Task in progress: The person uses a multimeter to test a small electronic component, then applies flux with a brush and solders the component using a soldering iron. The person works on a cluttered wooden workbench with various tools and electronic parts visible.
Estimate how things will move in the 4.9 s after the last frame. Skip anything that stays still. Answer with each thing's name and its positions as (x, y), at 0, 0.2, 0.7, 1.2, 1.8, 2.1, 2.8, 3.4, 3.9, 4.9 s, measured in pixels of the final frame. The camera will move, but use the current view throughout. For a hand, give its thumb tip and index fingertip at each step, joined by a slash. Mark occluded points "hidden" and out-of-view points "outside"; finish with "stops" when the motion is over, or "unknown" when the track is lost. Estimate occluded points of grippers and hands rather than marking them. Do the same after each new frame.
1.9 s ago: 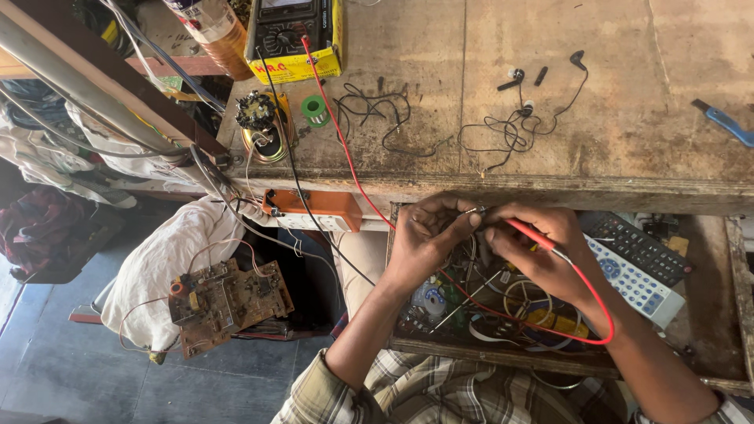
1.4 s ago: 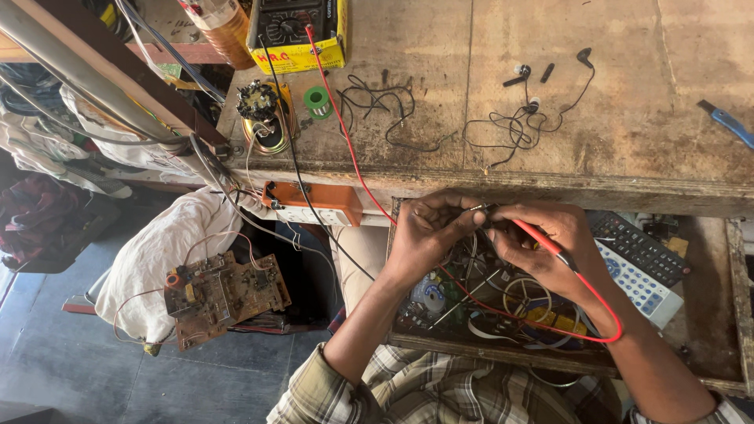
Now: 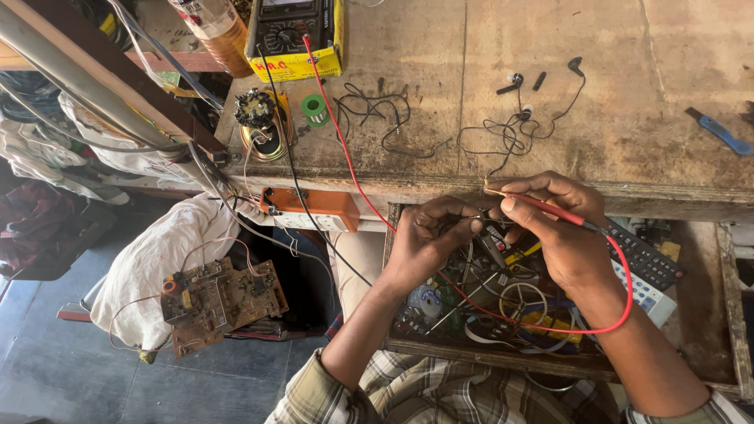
right hand: (511, 201)/(508, 192) (514, 203)/(511, 192) (521, 205)/(520, 199) (520, 206)/(521, 201) (520, 206)/(520, 198) (517, 208)/(519, 202) (518, 208)/(519, 201) (518, 206)/(520, 200) (519, 206)/(519, 199) (508, 210)/(505, 200)

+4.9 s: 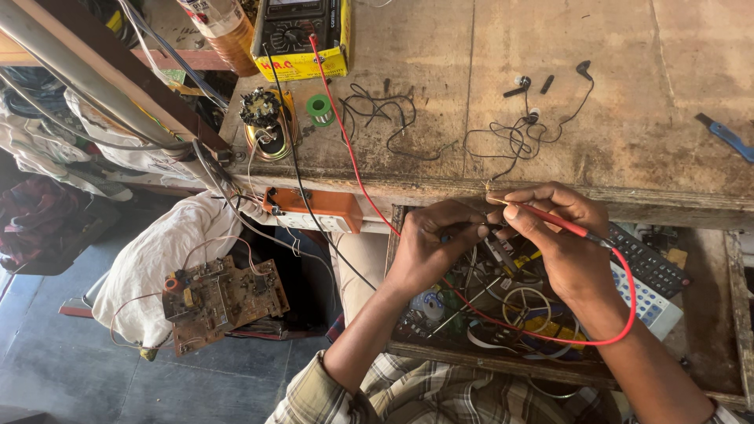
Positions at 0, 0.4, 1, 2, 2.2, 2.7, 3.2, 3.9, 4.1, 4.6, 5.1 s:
red multimeter probe: (554, 219) (555, 222) (550, 226) (550, 228) (550, 226) (561, 228) (541, 255) (529, 308) (494, 288) stops
left hand: (483, 233)/(485, 221) (485, 235)/(485, 224) (488, 236)/(489, 220) (493, 245)/(495, 231) (492, 246)/(496, 232) (490, 246)/(491, 232) (490, 234)/(494, 223) (482, 227)/(478, 216) (484, 230)/(478, 217) (487, 236)/(482, 218) (486, 228)/(483, 221)
right hand: (513, 211)/(511, 201) (512, 214)/(513, 202) (507, 216)/(507, 204) (503, 216)/(506, 204) (506, 217)/(508, 205) (515, 215)/(518, 204) (506, 268)/(510, 240) (563, 310)/(511, 267) (531, 257)/(526, 228) (504, 227)/(498, 216) (526, 208)/(523, 193)

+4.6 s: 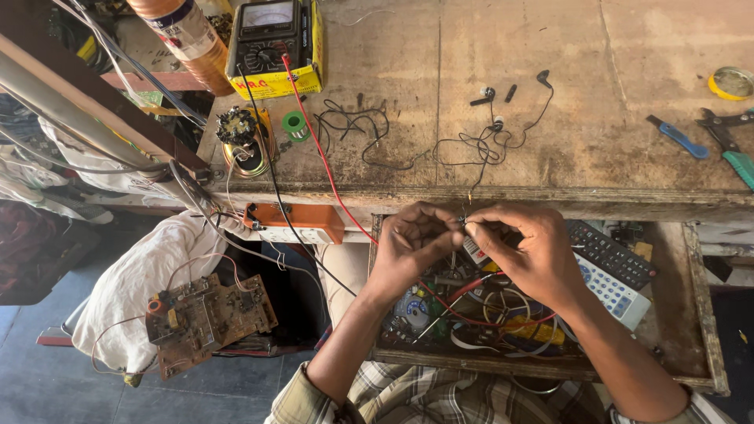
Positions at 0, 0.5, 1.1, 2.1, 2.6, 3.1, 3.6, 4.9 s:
small audio jack plug: (461, 226) (460, 223) (483, 217) (472, 213) (483, 209) (476, 205) (473, 208) (453, 223)
left hand: (457, 240)/(451, 223) (455, 232)/(453, 226) (480, 225)/(480, 216) (464, 222)/(465, 222) (476, 219)/(478, 218) (471, 215)/(471, 214) (468, 217)/(469, 216) (446, 233)/(447, 234)
right hand: (471, 231)/(465, 220) (490, 211)/(487, 197) (485, 204)/(494, 197) (489, 199)/(493, 194) (490, 199)/(502, 187) (540, 185)/(543, 177) outside outside

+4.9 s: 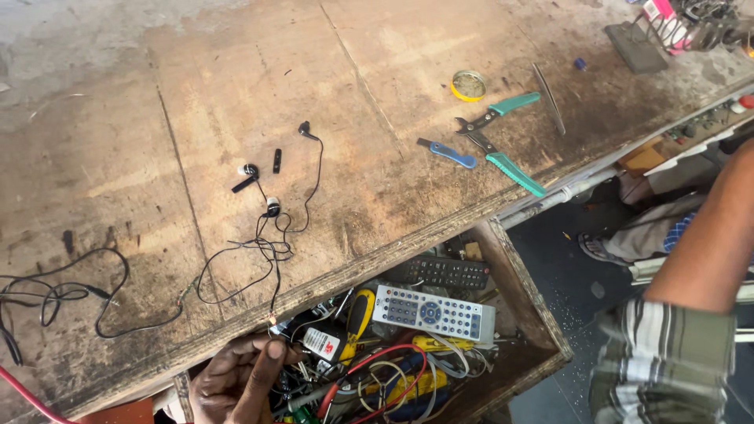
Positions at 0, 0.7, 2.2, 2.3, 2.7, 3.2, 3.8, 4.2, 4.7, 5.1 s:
small audio jack plug: (275, 332) (269, 336) (244, 352) (246, 357) (248, 362) (231, 366) stops
soldering iron: hidden (560, 54) hidden (408, 368) outside outside outside outside outside outside
left hand: (271, 351)/(273, 349) (265, 354)/(267, 346) (245, 373)/(251, 364) (246, 375)/(251, 366) (246, 382)/(254, 374) (230, 387)/(239, 371) (229, 389)/(240, 374) stops
right hand: outside (587, 45)/(584, 56) unknown

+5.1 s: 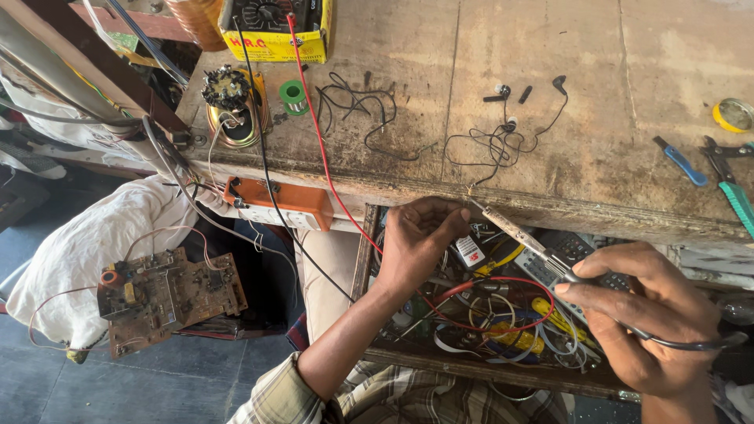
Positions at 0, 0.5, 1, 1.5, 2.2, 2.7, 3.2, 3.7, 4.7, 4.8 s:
soldering iron: (563, 270) (554, 269) (551, 267) (563, 265) (550, 266) (549, 265) (589, 266) outside hidden hidden
left hand: (464, 214)/(465, 213) (463, 214)/(464, 216) (462, 213)/(463, 215) (462, 212)/(462, 215) (461, 209)/(464, 210) (460, 209)/(463, 209) (463, 214)/(464, 216) (445, 213)/(445, 211) (497, 221)/(488, 211) (492, 220)/(488, 211)
right hand: (587, 301)/(570, 288) (584, 300)/(558, 288) (577, 295)/(556, 285) (590, 295)/(569, 280) (578, 298)/(555, 286) (570, 294)/(554, 287) (612, 294)/(603, 285) outside unknown

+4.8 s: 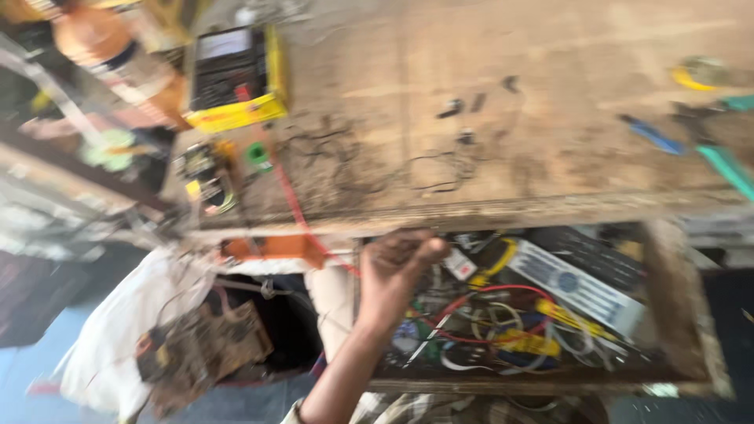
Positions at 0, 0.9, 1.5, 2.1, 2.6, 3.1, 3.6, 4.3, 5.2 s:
small audio jack plug: hidden (417, 236) (417, 235) (412, 236) (407, 235) (398, 231) stops
black wired earphones: (459, 148) (459, 148) (451, 127) (447, 112) (465, 87) (474, 82) stops
small black plastic casing piece: (449, 113) (449, 113) (421, 114) (410, 114) stops
left hand: (436, 246)/(435, 235) (414, 252)/(410, 237) (414, 249)/(410, 234) (411, 248)/(407, 232) (404, 249)/(400, 232) (397, 244)/(391, 228) (401, 248)/(394, 232) (397, 247)/(398, 239) (399, 247)/(400, 239)

